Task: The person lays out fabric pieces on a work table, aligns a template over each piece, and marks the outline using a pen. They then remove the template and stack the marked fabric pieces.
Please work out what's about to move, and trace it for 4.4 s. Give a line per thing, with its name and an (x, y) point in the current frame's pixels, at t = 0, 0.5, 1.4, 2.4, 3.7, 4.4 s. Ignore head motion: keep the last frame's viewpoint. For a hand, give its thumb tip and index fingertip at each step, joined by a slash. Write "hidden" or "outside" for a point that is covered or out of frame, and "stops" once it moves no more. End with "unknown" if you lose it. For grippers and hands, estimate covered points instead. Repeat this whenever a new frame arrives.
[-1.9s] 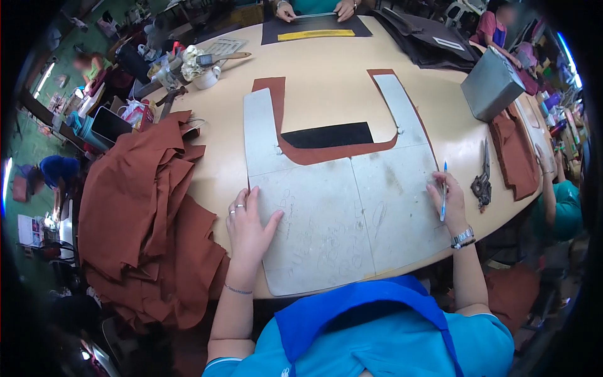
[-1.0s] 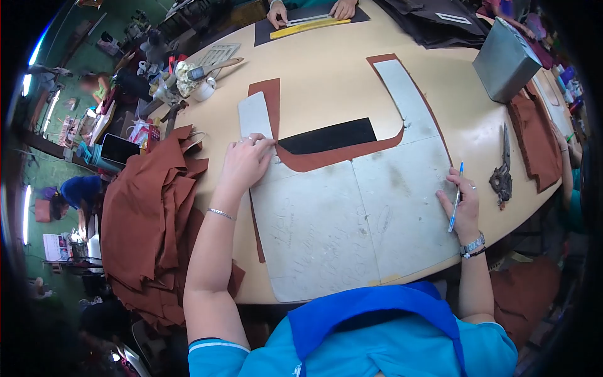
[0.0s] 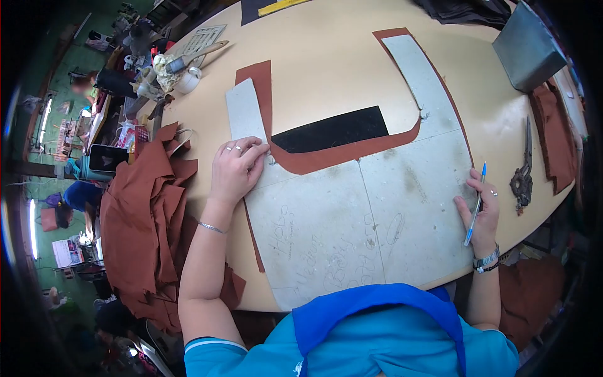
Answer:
white U-shaped cardboard template: (366, 209) (364, 211) (370, 208) (370, 208) (382, 207) (530, 120)
blue ballpoint pen: (476, 205) (476, 205) (488, 196) (301, 130) (518, 229) (552, 224)
brown U-shaped fabric piece: (347, 153) (347, 153) (347, 153) (347, 153) (347, 153) (368, 197)
left hand: (259, 154)/(265, 148) (259, 154)/(269, 141) (279, 173)/(273, 149) (280, 175)/(270, 148) (325, 271)/(278, 242) (279, 233)/(251, 222)
right hand: (461, 201)/(470, 182) (460, 201)/(470, 181) (477, 184)/(470, 167) (275, 144)/(281, 140) (490, 222)/(487, 202) (554, 202)/(569, 196)

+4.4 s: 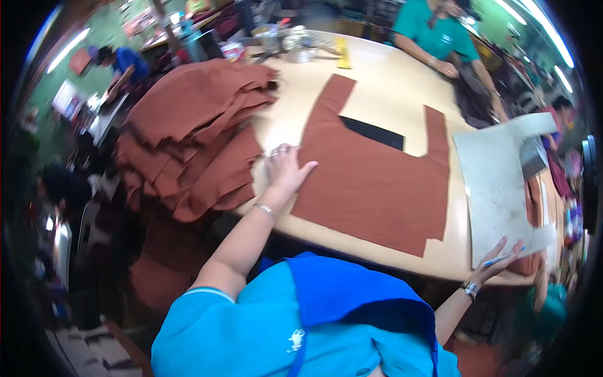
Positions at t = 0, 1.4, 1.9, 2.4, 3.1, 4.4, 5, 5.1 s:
white U-shaped cardboard template: (497, 188) (481, 193) stops
blue ballpoint pen: (501, 258) (421, 201) (418, 206) (414, 230) (402, 213) (504, 92) (439, 216) (434, 231)
brown U-shaped fabric piece: (372, 187) (81, 216) (183, 262) (183, 262) hidden hidden hidden hidden
brown U-shaped fabric piece: (193, 99) (193, 99) (193, 99) (194, 96) (324, 146) (419, 67) (382, 152) (376, 164)
left hand: (313, 164)/(297, 148) (51, 214)/(58, 201) (122, 250)/(113, 248) (150, 128)/(151, 122) (378, 197)/(387, 196) (321, 6)/outside (301, 167)/(315, 161) (294, 182)/(309, 177)
right hand: (505, 239)/(519, 239) (411, 192)/(415, 181) (410, 195)/(415, 181) (406, 222)/(411, 207) (380, 212)/(397, 186) (497, 75)/(494, 63) (437, 213)/(435, 203) (431, 229)/(428, 219)

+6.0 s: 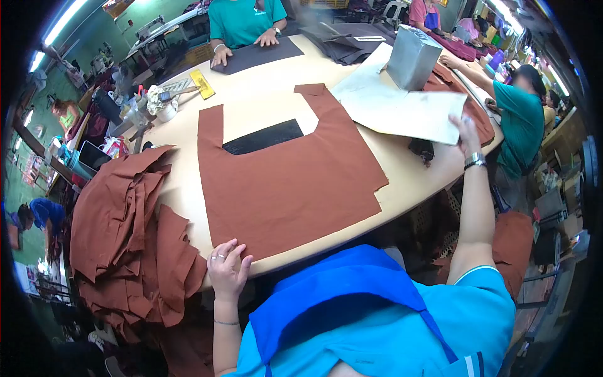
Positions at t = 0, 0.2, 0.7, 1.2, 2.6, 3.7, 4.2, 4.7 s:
white U-shaped cardboard template: (400, 106) (411, 71) (350, 47) (290, 164) (292, 188) (293, 187) (295, 196) (295, 196)
blue ballpoint pen: (463, 93) (480, 73) (455, 110) (423, 150) (388, 167) (372, 141) (310, 124) (300, 134)
left hand: (251, 257)/(243, 248) (248, 255)/(241, 245) (242, 176)/(268, 171) (215, 205)/(199, 191) (214, 216)/(208, 205) (266, 160)/(260, 144) (271, 163)/(267, 146) (266, 168)/(258, 155)
right hand: (450, 116)/(449, 111) (455, 60)/(453, 54) (423, 7)/(401, 4) (386, 141)/(381, 126) (376, 168)/(376, 159) (359, 129)/(347, 133) (292, 130)/(292, 129) (283, 141)/(286, 141)

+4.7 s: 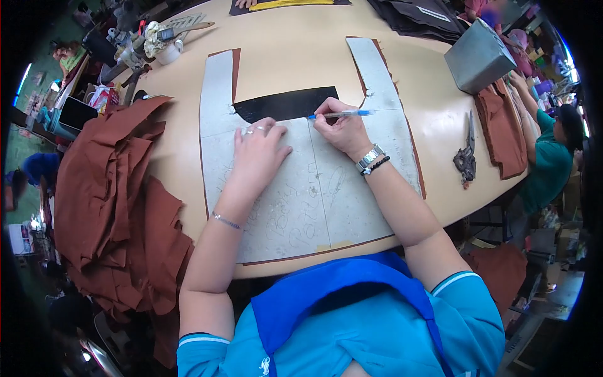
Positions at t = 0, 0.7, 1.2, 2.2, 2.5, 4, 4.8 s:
white U-shaped cardboard template: (316, 184) (316, 184) (316, 184) (316, 184) (316, 184) (463, 96) (444, 114)
blue ballpoint pen: (341, 114) (290, 89) (261, 97) (400, 94) (400, 94) hidden (397, 147)
brown U-shaped fabric piece: (320, 253) (320, 253) (320, 253) (320, 253) (320, 253) (320, 253) (104, 349)
left hand: (288, 149)/(280, 130) (275, 158)/(249, 131) stops
right hand: (318, 118)/(321, 118) (266, 98)/(268, 99) (241, 110)/(244, 107) (377, 94)/(379, 95) (376, 94)/(378, 96) (529, 166)/(532, 159) (378, 139)/(380, 119)

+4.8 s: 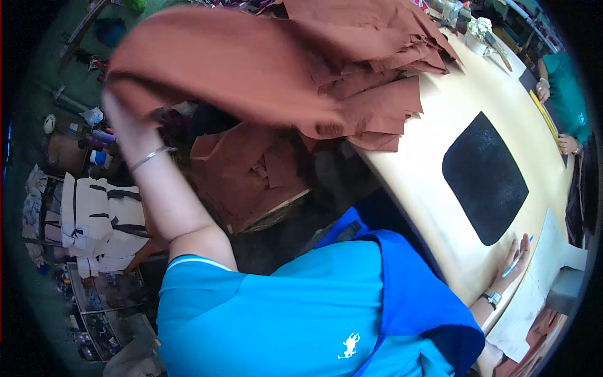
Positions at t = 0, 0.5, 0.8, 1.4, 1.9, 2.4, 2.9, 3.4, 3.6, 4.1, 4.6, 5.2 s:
blue ballpoint pen: (516, 259) (517, 267) (517, 268) (518, 260) (519, 260) (520, 263) (484, 246) (529, 326) hidden hidden (522, 278) (490, 322)
brown U-shaped fabric piece: (221, 66) (205, 92) (194, 85) (276, 174) (276, 174) hidden hidden hidden hidden hidden hidden hidden
brown U-shaped fabric piece: (363, 24) (363, 24) (363, 24) (363, 24) (381, 16) (444, 145) (450, 162) (486, 234) (499, 270) hidden (527, 192) (509, 229)
left hand: (117, 72)/(129, 60) (146, 37)/(157, 30) (138, 83)/(150, 76) (310, 37)/(307, 23) (372, 3)/(364, 6) (461, 232)/(474, 216) (468, 227)/(470, 219) (434, 186)/(446, 186) (491, 162)/(480, 154) unknown
right hand: (517, 242)/(526, 236) (522, 245)/(529, 239) (523, 245)/(530, 239) (519, 245)/(527, 240) (520, 244)/(527, 240) (524, 246)/(530, 243) (472, 239)/(489, 223) (518, 312)/(526, 307) (530, 338)/(536, 336) unknown

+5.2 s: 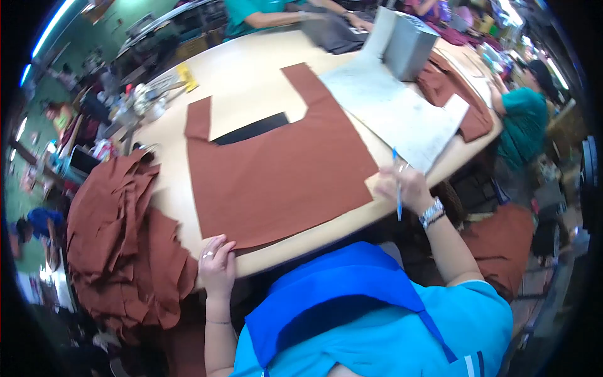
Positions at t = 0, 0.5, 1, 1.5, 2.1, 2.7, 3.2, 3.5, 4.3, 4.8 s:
white U-shaped cardboard template: (396, 108) (394, 102) (401, 59) (373, 6) (373, 14) (351, 39) (260, 101) (281, 47) (253, 130) (128, 215)
blue ballpoint pen: (398, 185) (456, 144) (479, 65) hidden hidden hidden (424, 33) (438, 30) (372, 78) (355, 76)
brown U-shaped fabric piece: (278, 184) (271, 182) (271, 182) (271, 182) (271, 182) (271, 182) (271, 182) (308, 171) (358, 190) (358, 190)
left hand: (232, 252)/(232, 245) (240, 251)/(230, 246) (229, 245)/(222, 237) (269, 217)/(265, 205) unknown
right hand: (380, 187)/(386, 173) (439, 127)/(437, 131) (449, 40)/(442, 29) outside outside outside (380, 4)/outside (399, 1)/outside (333, 67)/(306, 55) (338, 70)/(355, 78)

